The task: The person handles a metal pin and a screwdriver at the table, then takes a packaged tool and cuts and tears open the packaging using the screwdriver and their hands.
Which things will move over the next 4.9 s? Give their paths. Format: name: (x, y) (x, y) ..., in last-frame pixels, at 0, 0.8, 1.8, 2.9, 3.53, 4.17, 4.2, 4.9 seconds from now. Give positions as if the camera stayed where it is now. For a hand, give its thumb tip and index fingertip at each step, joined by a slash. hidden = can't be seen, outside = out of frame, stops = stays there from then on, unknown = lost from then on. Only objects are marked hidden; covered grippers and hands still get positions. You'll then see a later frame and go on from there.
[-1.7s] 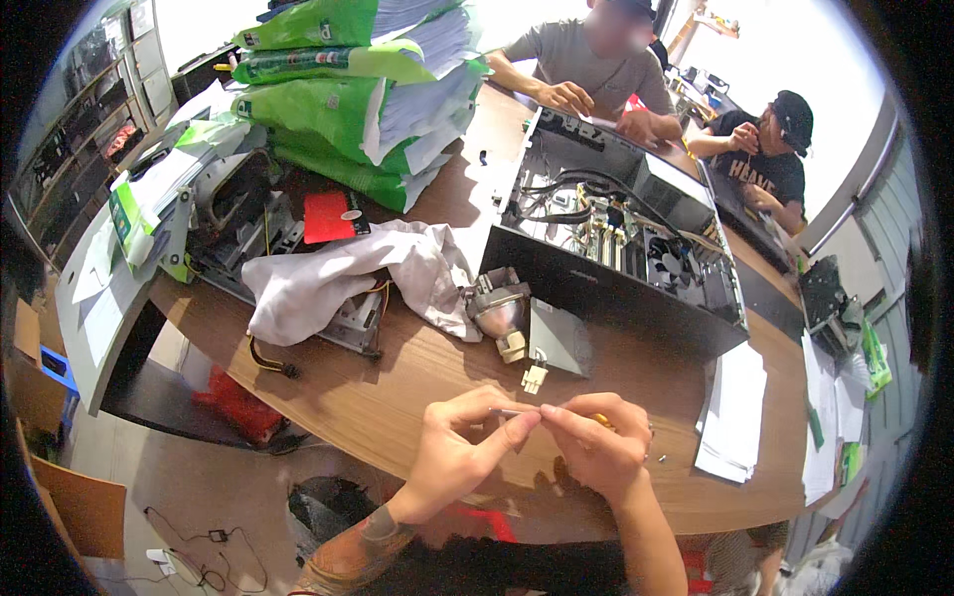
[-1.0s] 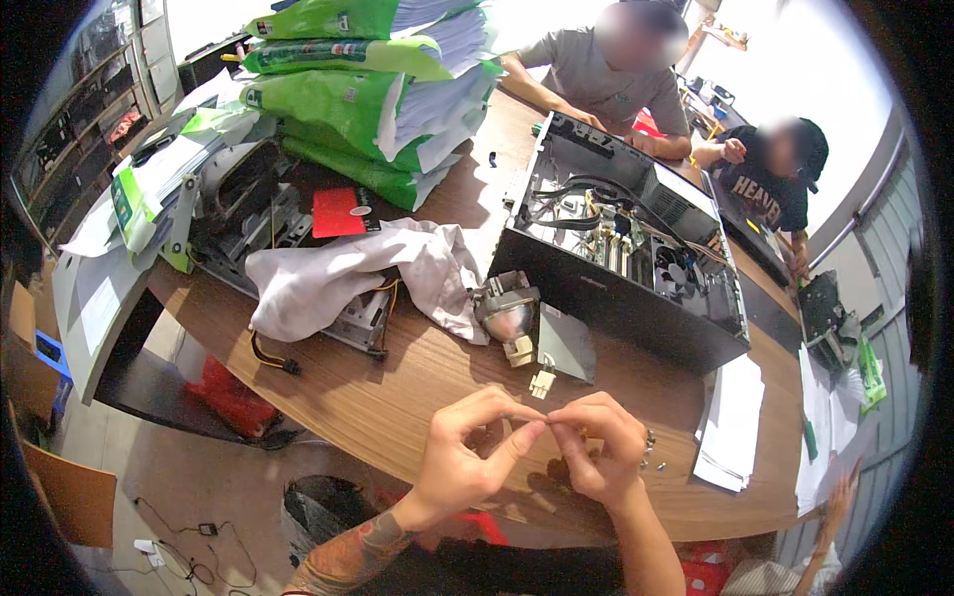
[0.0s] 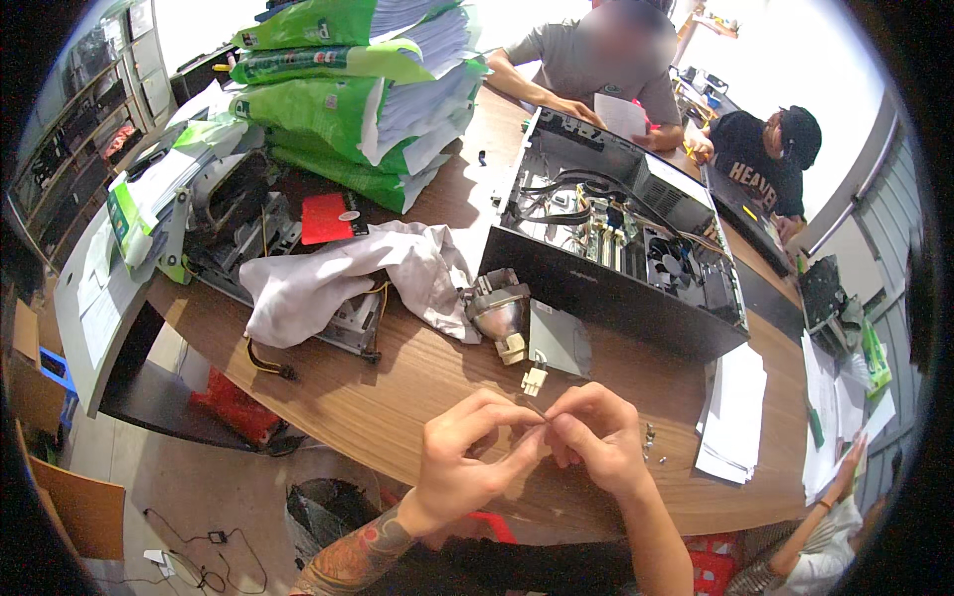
screwdriver with yellow and red handle: (549, 425) (557, 431) (541, 431) (489, 411) (525, 431) (527, 421) stops
left hand: (538, 434)/(533, 423) (554, 439)/(545, 416) (534, 443)/(534, 422) (470, 409)/(469, 400) (500, 428)/(490, 412) (512, 418)/(513, 419) (511, 417)/(513, 419) (524, 415)/(522, 420)
right hand: (553, 423)/(549, 414) (567, 426)/(565, 425) (550, 430)/(542, 424) (511, 425)/(516, 414) (532, 440)/(527, 425) (544, 434)/(538, 421) stops

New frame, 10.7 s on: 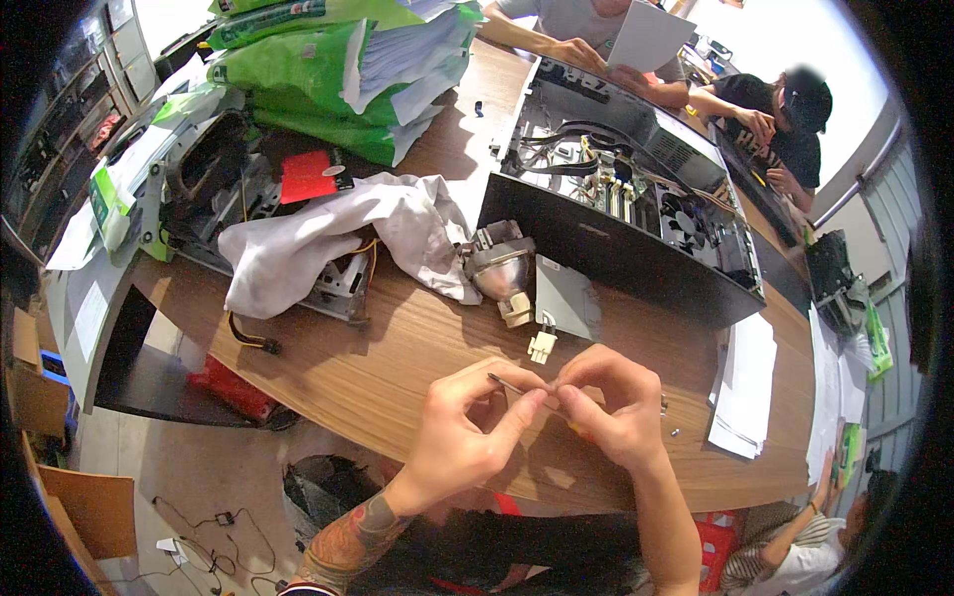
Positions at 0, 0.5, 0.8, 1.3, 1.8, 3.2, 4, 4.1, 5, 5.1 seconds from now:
screwdriver with yellow and red handle: (540, 402) (536, 394) (542, 389) (553, 382) hidden (548, 419) (559, 420) (560, 420) hidden hidden
left hand: (536, 394)/(540, 387) (526, 396)/(529, 387) (559, 385)/(552, 376) (556, 376)/(545, 369) (539, 392)/(537, 377) (549, 415)/(543, 399) (545, 426)/(548, 406) stops
right hand: (559, 392)/(562, 386) (550, 396)/(558, 384) (584, 382)/(592, 380) (583, 386)/(586, 379) (551, 404)/(563, 386) (565, 406)/(567, 396) (576, 415)/(576, 410) stops

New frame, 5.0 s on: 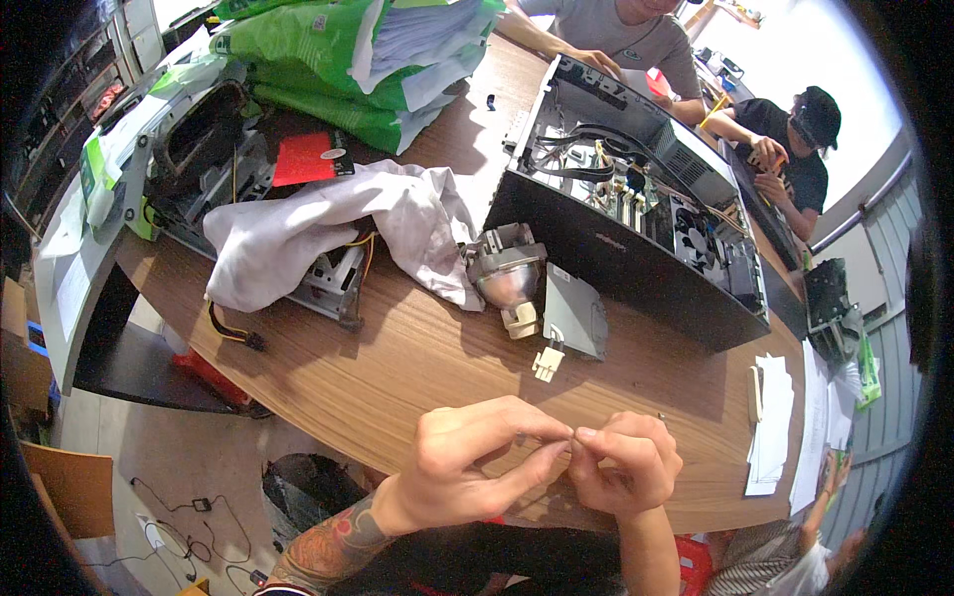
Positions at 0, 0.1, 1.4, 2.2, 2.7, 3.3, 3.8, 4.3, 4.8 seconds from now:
screwdriver with yellow and red handle: hidden hidden (538, 455) (521, 461) (508, 416) stops
left hand: (545, 450)/(552, 430) (545, 450)/(552, 430) (551, 439)/(546, 420) (546, 442)/(549, 428) (504, 387)/(464, 296) (495, 397)/(520, 369) (521, 411)/(529, 398) stops
right hand: (575, 435)/(584, 431) (572, 437)/(582, 433) (570, 435)/(570, 433) (575, 428)/(576, 428) (571, 414)/(579, 411) (539, 418)/(553, 404) stops

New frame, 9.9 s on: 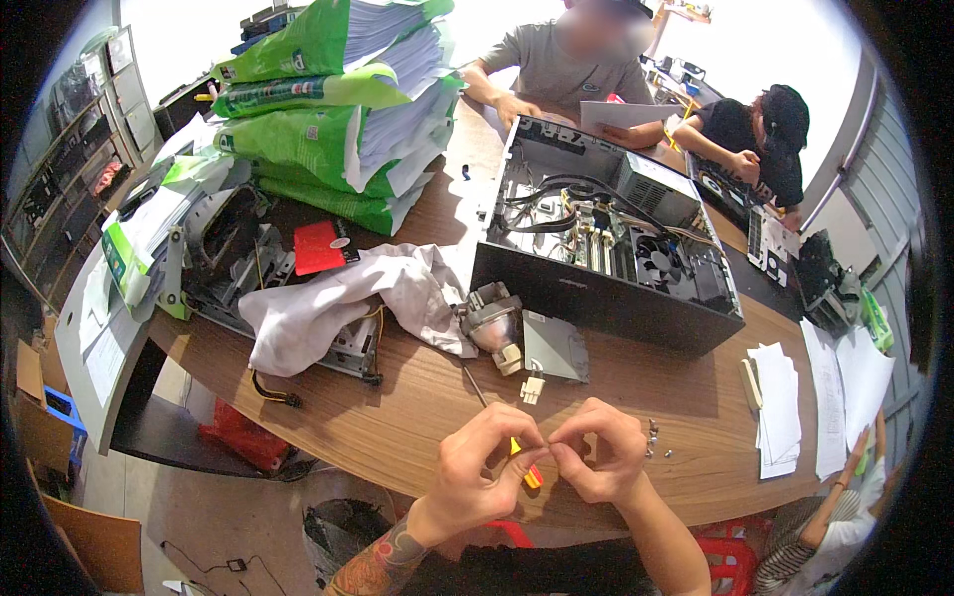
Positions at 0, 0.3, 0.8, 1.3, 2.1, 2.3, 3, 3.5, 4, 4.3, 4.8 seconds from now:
left hand: (539, 446)/(536, 436) (537, 444)/(534, 434) (539, 449)/(536, 437) (525, 444)/(534, 431) (473, 417)/(488, 412) (473, 414)/(486, 406) (551, 412)/(562, 390) (593, 416)/(601, 396) (595, 416)/(599, 401) (586, 416)/(590, 404) (566, 423)/(568, 413)
right hand: (555, 444)/(557, 435) (554, 443)/(556, 434) (552, 444)/(558, 433) (547, 447)/(550, 433) (513, 432)/(522, 421) (507, 429)/(514, 416) (479, 404)/(487, 380) (533, 424)/(541, 413) (512, 406)/(519, 400) (510, 407)/(515, 403) (504, 406)/(512, 380)

